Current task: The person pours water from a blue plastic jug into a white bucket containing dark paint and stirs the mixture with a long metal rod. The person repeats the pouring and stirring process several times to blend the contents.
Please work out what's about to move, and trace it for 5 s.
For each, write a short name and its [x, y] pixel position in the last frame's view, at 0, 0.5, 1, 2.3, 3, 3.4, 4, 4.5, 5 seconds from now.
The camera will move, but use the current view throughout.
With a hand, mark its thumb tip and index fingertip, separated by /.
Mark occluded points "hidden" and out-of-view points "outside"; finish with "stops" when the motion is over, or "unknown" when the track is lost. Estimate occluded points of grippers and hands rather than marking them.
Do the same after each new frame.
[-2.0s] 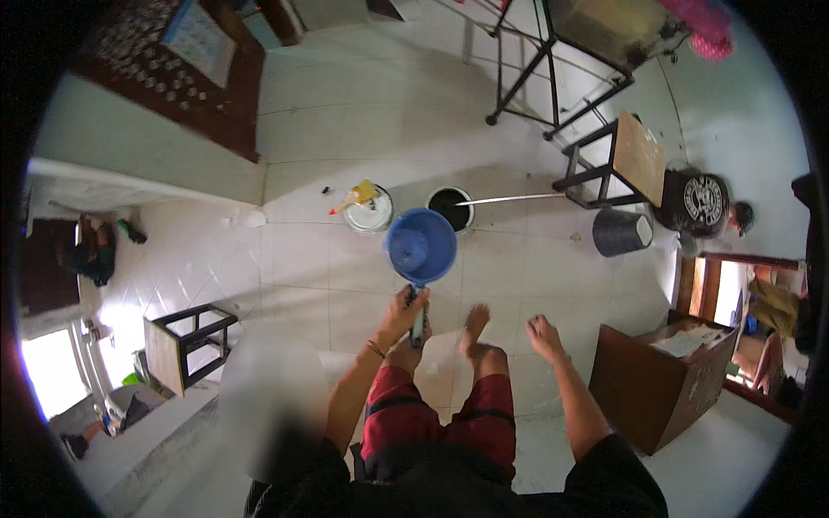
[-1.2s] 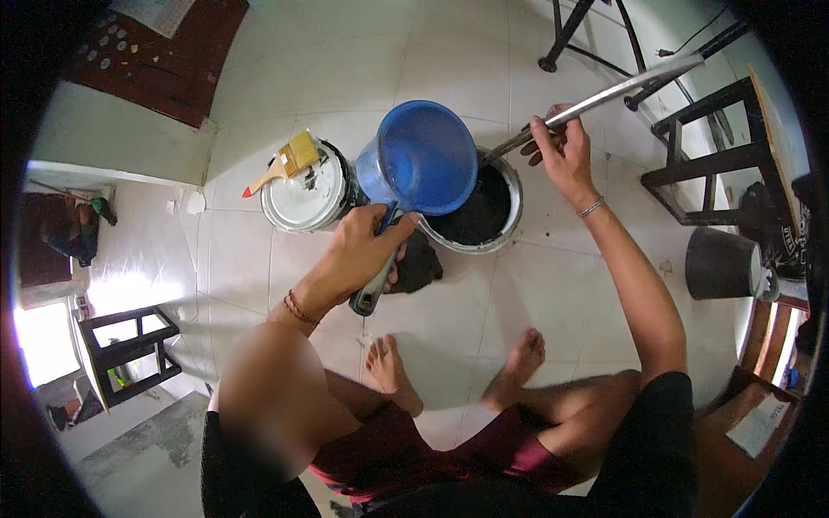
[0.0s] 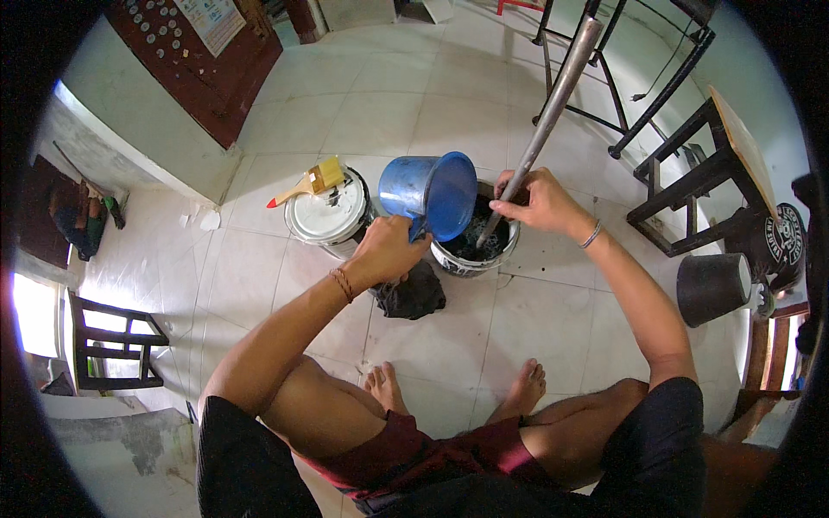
blue plastic jug with handle: [429, 194] [423, 191] [427, 188] [369, 158] [312, 187] [310, 193] stops
long metal rod: [539, 137] [534, 132] [535, 154] [542, 139] [537, 133] [545, 131] [556, 141] [574, 140] [573, 139]
left hand: [432, 238]/[404, 247] [430, 234]/[405, 240] [432, 232]/[408, 237] [356, 190]/[361, 220] [294, 217]/[309, 245] [292, 221]/[310, 247] [302, 225]/[303, 246] [310, 232]/[301, 247] [311, 232]/[301, 246]
right hand: [493, 209]/[502, 200] [496, 198]/[514, 196] [491, 199]/[508, 195] [487, 187]/[501, 193] [487, 184]/[509, 191] [490, 184]/[510, 192] [482, 185]/[500, 194] [486, 186]/[501, 199] [488, 182]/[502, 195]

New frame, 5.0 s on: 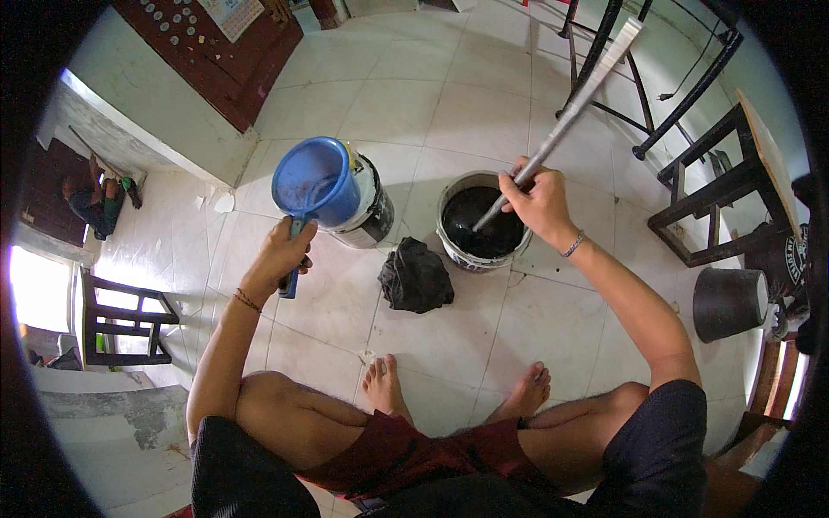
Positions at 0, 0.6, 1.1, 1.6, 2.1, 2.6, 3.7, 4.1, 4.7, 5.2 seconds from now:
long metal rod: [560, 129] [562, 156] [526, 133] [520, 107] [531, 109] [545, 118] [575, 153] [579, 135] [571, 134] [569, 140]

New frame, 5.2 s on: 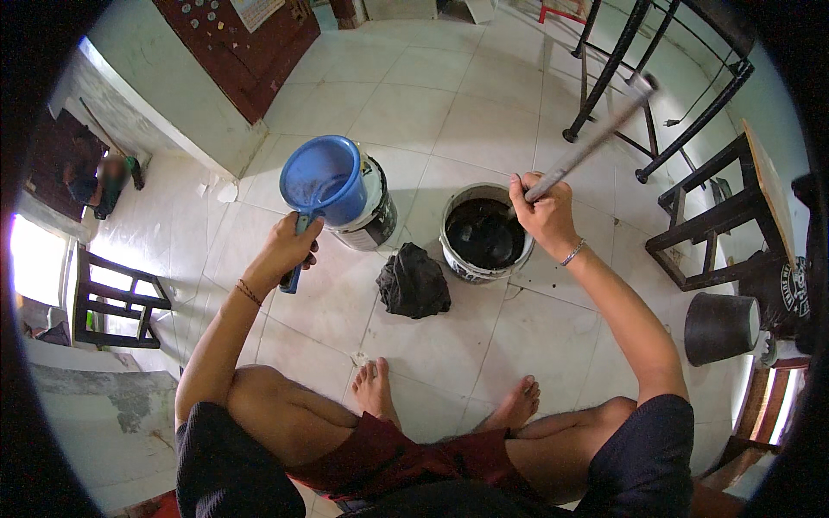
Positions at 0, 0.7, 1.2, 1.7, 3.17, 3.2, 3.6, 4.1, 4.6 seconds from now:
long metal rod: [571, 159] [563, 138] [570, 145] [574, 150] [589, 167] [580, 165] [592, 168] [583, 164] [612, 133]
right hand: [510, 178]/[528, 198] [502, 177]/[512, 205] [502, 177]/[517, 209] [503, 181]/[518, 208] [505, 179]/[524, 204] [505, 179]/[526, 202] [508, 182]/[529, 206] [511, 184]/[532, 209] [539, 145]/[558, 181]

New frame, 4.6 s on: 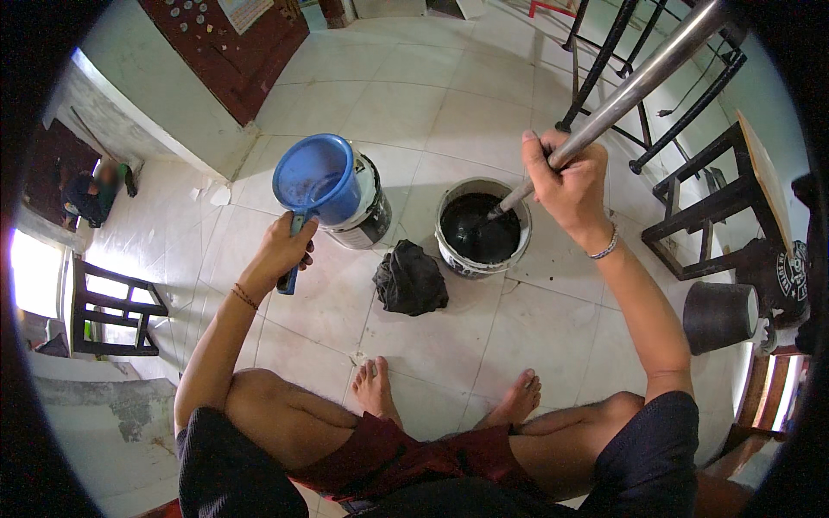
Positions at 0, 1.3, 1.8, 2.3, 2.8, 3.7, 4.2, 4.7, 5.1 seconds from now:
blue plastic jug with handle: [316, 177] [317, 178] [307, 165] [318, 156] [329, 155] [340, 156] [341, 158] [347, 160] [349, 160]
long metal rod: [598, 122] [606, 126] [605, 125] [599, 123] [580, 123] [571, 116] [572, 114] [576, 110] [585, 106]
left hand: [317, 218]/[309, 228] [315, 214]/[310, 231] [306, 205]/[300, 227] [314, 201]/[305, 226] [324, 203]/[315, 229] [334, 207]/[323, 231] [334, 209]/[323, 233] stops
right hand: [524, 136]/[545, 171] [576, 72]/[586, 120] [571, 75]/[585, 125] [550, 90]/[569, 127] [530, 120]/[557, 129] [524, 142]/[543, 117] [527, 138]/[547, 112] [531, 124]/[552, 99] [545, 112]/[565, 86]

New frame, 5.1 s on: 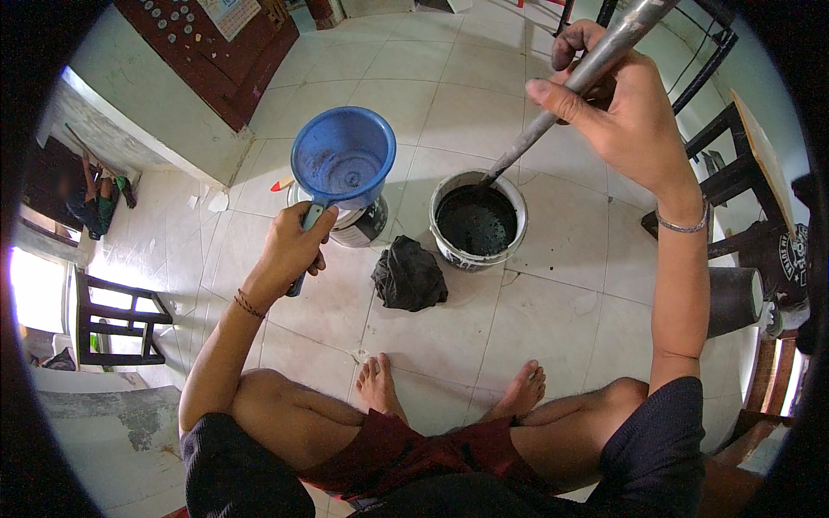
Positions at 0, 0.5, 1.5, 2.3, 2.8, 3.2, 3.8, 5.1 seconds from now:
blue plastic jug with handle: [343, 157] [343, 157] [344, 158] [344, 158] [344, 157] [344, 157] [355, 157] [413, 164]
long metal rod: [575, 85] [572, 93] [571, 97] [573, 96] [578, 96] [581, 94] [585, 94] [544, 104]
right hand: [534, 94]/[553, 67] [538, 75]/[570, 42] [549, 64]/[585, 29] [555, 54]/[598, 12] [572, 63]/[587, 47] [565, 47]/[613, 10] [570, 44]/[617, 12] [513, 116]/[533, 97]

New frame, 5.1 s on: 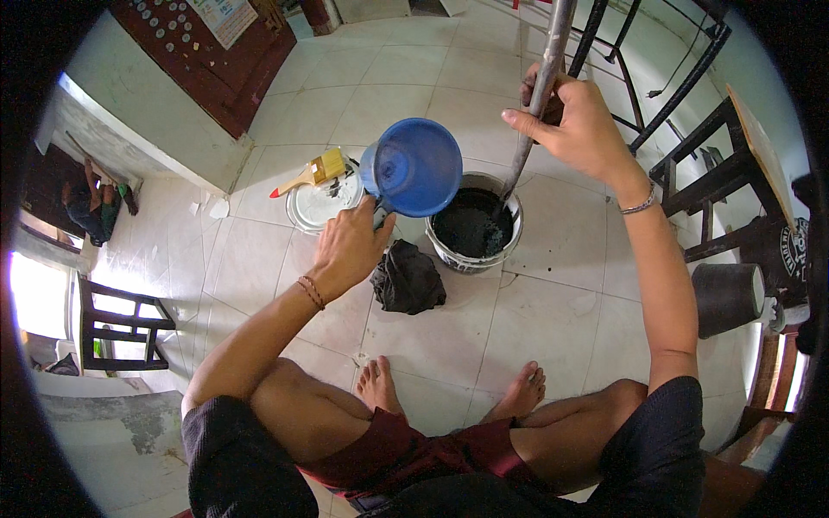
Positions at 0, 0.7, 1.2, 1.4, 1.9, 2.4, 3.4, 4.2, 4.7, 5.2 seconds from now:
blue plastic jug with handle: [412, 167] [423, 162] [425, 159] [427, 157] [430, 155] [425, 157] [312, 167] [304, 175] [295, 170] [306, 180]
long metal rod: [538, 104] [529, 109] [528, 109] [526, 108] [522, 108] [523, 109] [528, 117] [487, 111] [494, 113] [500, 115]
left hand: [392, 218]/[371, 209] [402, 215]/[385, 201] [403, 213]/[388, 197] [405, 213]/[390, 196] [406, 213]/[389, 200] [406, 208]/[385, 212] [314, 206]/[307, 226] [305, 214]/[301, 232] [294, 212]/[289, 232] [295, 225]/[290, 243]
right hand: [507, 117]/[527, 97] [500, 123]/[523, 112] [497, 122]/[521, 111] [497, 123]/[519, 111] [492, 126]/[511, 109] [496, 131]/[516, 121] [467, 177]/[485, 179] [475, 188]/[492, 184] stops

